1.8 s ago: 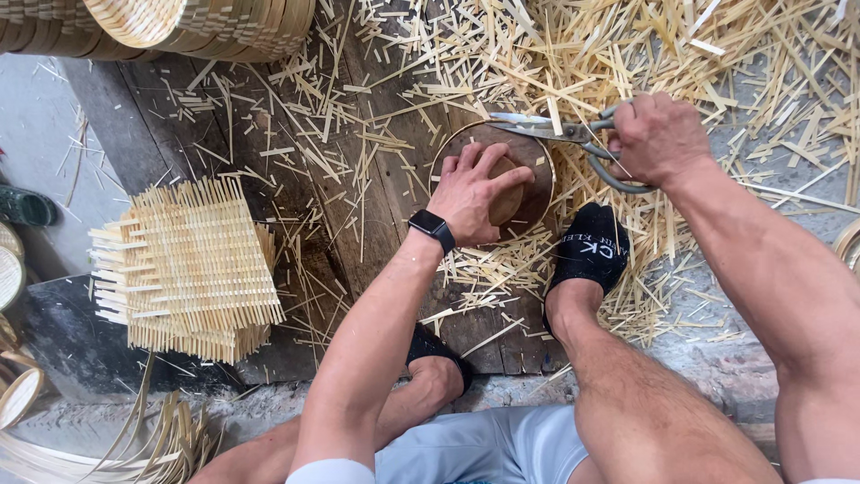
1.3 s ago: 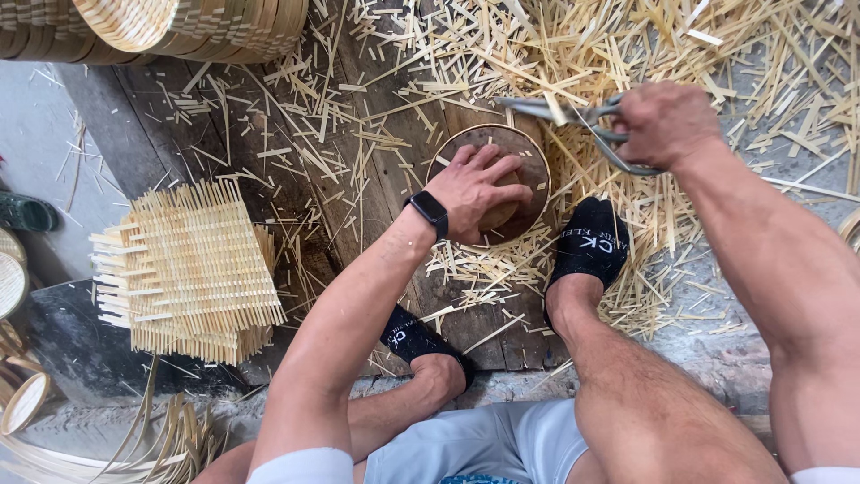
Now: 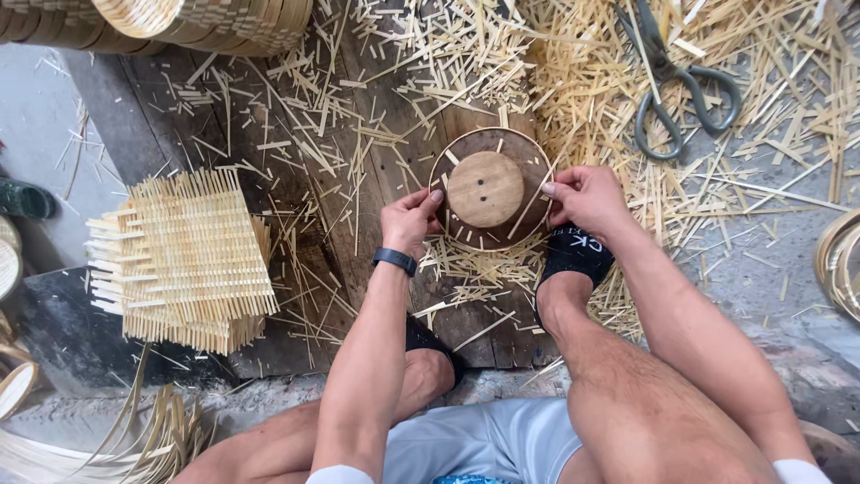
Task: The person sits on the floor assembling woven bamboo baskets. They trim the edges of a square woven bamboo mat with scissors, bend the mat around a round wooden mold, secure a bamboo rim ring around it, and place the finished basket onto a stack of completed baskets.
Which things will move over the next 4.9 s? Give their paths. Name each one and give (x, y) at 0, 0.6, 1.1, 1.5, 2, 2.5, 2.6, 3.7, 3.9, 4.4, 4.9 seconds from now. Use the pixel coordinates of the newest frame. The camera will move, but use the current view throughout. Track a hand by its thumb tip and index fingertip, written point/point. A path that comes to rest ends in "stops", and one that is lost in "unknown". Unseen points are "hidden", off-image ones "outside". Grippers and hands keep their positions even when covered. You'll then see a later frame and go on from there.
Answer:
round wooden mold: (489, 188) (489, 175) (528, 166) (579, 185) (568, 189) (563, 188) (563, 189) (475, 174) (462, 176) hidden hidden
round woven bamboo basket: (490, 190) (493, 176) (515, 156) (448, 168) (442, 75) outside outside outside stops
square woven bamboo mat: (188, 249) (188, 249) (188, 249) (188, 249) (188, 249) (188, 249) (188, 249) (169, 224) (183, 180) (459, 173) (458, 171)
left hand: (439, 193)/(433, 189) (467, 217)/(470, 213) (494, 179)/(489, 148) (402, 131)/(383, 128) (430, 158)/(456, 136) outside outside (213, 240)/(208, 236) (171, 233)/(167, 216) (405, 191)/(354, 171) (410, 186)/(396, 178)
right hand: (541, 189)/(550, 187) (537, 201)/(537, 202) (505, 193)/(527, 155) (614, 195)/(579, 171) (603, 205)/(591, 157) (602, 199)/(583, 183) (600, 199)/(581, 182) (525, 178)/(518, 162) (539, 157)/(534, 150) (513, 164)/(519, 145) (519, 163)/(528, 149)

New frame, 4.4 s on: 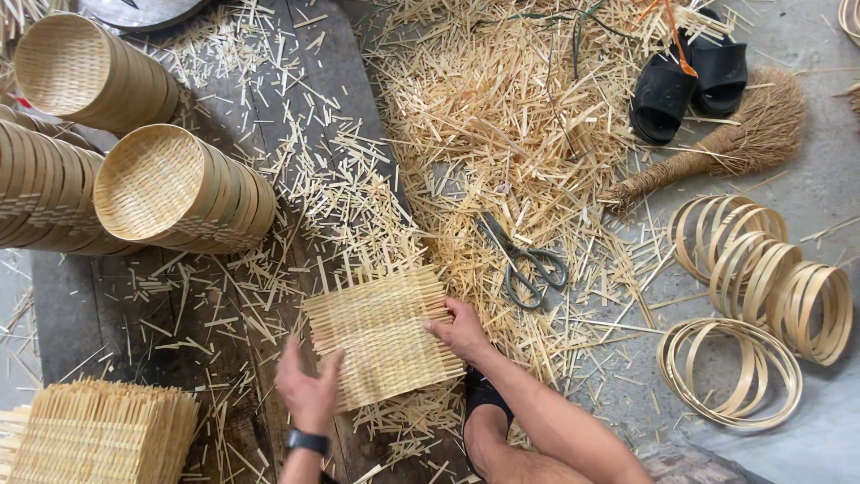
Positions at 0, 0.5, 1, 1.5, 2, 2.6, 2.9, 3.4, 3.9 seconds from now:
bamboo rim ring: hidden hidden hidden (656, 362) (655, 363) (657, 363) (661, 364) (711, 343) (659, 335)
left hand: (337, 355)/(292, 342) (342, 352)/(329, 347) (334, 349)/(287, 342) (389, 367)/(369, 373) (398, 368)/(398, 373) (396, 373)/(394, 379) (396, 376)/(392, 378) (429, 407)/(429, 410) (426, 406)/(426, 405)
right hand: (423, 324)/(426, 310) (427, 323)/(434, 313) (634, 327)/(713, 321) (613, 357)/(622, 350) (614, 369)/(623, 363) (619, 380)/(625, 378) (644, 381)/(650, 373) (659, 372)/(661, 369) (611, 372)/(637, 336)

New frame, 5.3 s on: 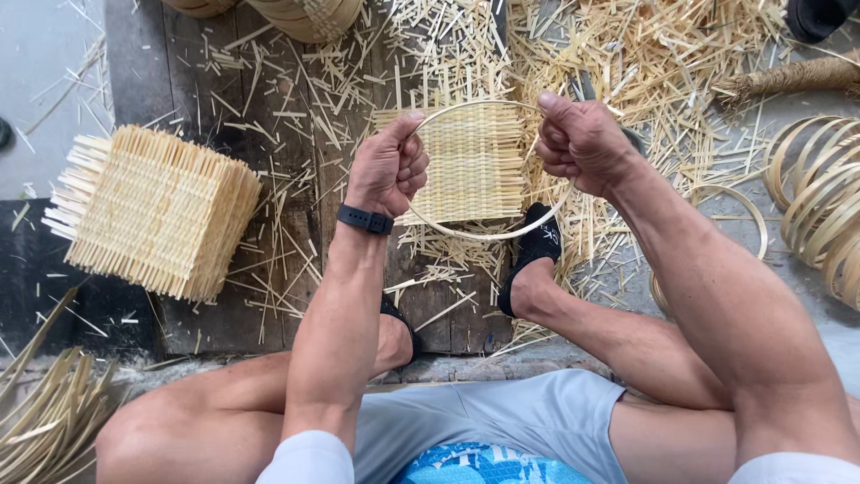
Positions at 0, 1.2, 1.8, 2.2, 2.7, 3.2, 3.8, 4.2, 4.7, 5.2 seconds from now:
bamboo rim ring: (480, 169) (456, 153) (451, 171) (452, 168) (457, 165) (457, 167) stops
left hand: (413, 113)/(404, 148) (396, 147)/(393, 146) (401, 173)/(394, 167) (405, 173)/(396, 168) (410, 168)/(401, 165) (411, 155)/(403, 147) (451, 119)/(449, 111) (448, 116)/(449, 107) (446, 114)/(445, 115) (445, 120)/(449, 121)
right hand: (543, 92)/(575, 136) (512, 141)/(515, 132) (500, 160)/(500, 154) (501, 152)/(502, 149) (501, 148)/(508, 145) (448, 207)/(450, 139) (434, 223)/(432, 166) (464, 214)/(468, 214) (437, 219)/(462, 189) (434, 222)/(431, 163)

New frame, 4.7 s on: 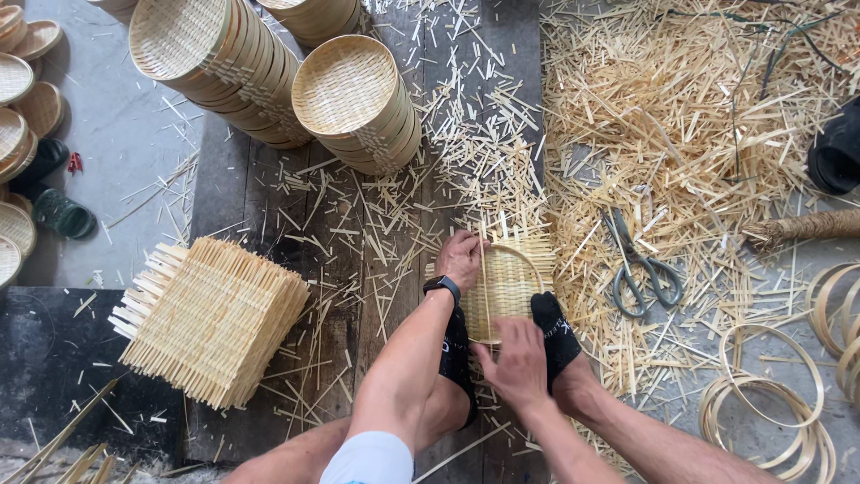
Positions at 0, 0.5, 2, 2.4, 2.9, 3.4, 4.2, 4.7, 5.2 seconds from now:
left hand: (485, 243)/(484, 243) (485, 249)/(488, 249) (491, 257)/(491, 249) (490, 255)/(491, 248) (488, 253)/(487, 251) (486, 255)/(487, 256) (510, 284)/(484, 259) (473, 312)/(460, 294) (524, 314)/(500, 256)
right hand: (474, 346)/(499, 317) (470, 347)/(471, 290) (472, 362)/(482, 324) (504, 349)/(504, 338) (470, 368)/(477, 315) (495, 276)/(502, 255) (660, 314)/(663, 311) (616, 300)/(646, 273) (623, 305)/(659, 256)

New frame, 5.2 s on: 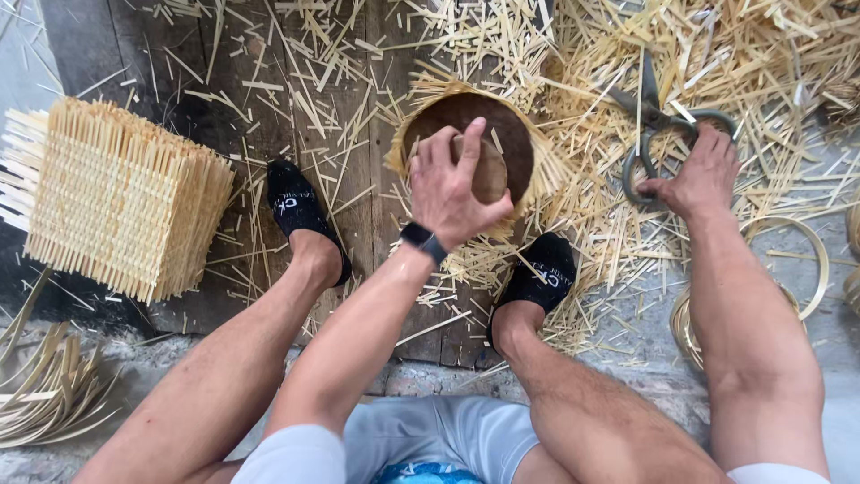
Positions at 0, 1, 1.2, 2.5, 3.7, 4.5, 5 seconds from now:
large metal scissors: (653, 121) (593, 189) (573, 174) (563, 150) stops
round wooden mold: (468, 155) (475, 166) (489, 175) (478, 165) (474, 173) (473, 178) (473, 181)
square woven bamboo mat: (468, 157) (475, 166) (489, 175) (477, 166) (473, 172) (471, 178) (473, 181)
left hand: (501, 198)/(474, 121) (509, 201)/(483, 137) (516, 213)/(500, 146) (487, 206)/(480, 146) (487, 215)/(484, 142) (486, 225)/(502, 157) (495, 229)/(505, 156)
right hand: (632, 181)/(701, 117) (582, 207)/(612, 189) (591, 193)/(615, 190) (595, 166)/(613, 166) (585, 157)/(609, 163) (597, 166)/(613, 170) (578, 175)/(613, 159)

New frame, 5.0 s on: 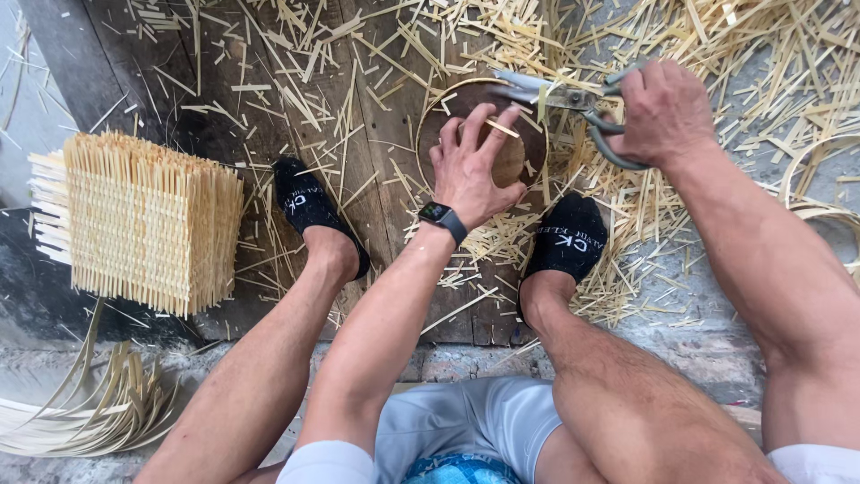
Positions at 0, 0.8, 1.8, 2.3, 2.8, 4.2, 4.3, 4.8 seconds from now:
large metal scissors: (578, 100) (598, 94) (676, 74) (677, 67) stops
round wooden mold: (481, 144) (481, 150) (485, 162) (494, 161) (499, 152) (604, 150) (600, 158) (524, 149)
square woven bamboo mat: (481, 144) (481, 150) (485, 160) (494, 160) (501, 153) (444, 111) (441, 110) outside
bamboo rim ring: (481, 144) (481, 150) (485, 160) (494, 160) (501, 153) (444, 111) (441, 110) outside
left hand: (512, 193)/(511, 110) (493, 208)/(524, 145) (487, 93)/(471, 89) (495, 74)/(486, 68) (449, 146)/(436, 145) (412, 72)/(375, 58) (487, 134)/(454, 88) outside
right hand: (600, 117)/(640, 91) (633, 108)/(659, 116) (646, 114)/(692, 76) (555, 146)/(560, 152) (556, 158)/(558, 162) (639, 178)/(616, 140) (632, 186)/(611, 147) (555, 163)/(549, 151)

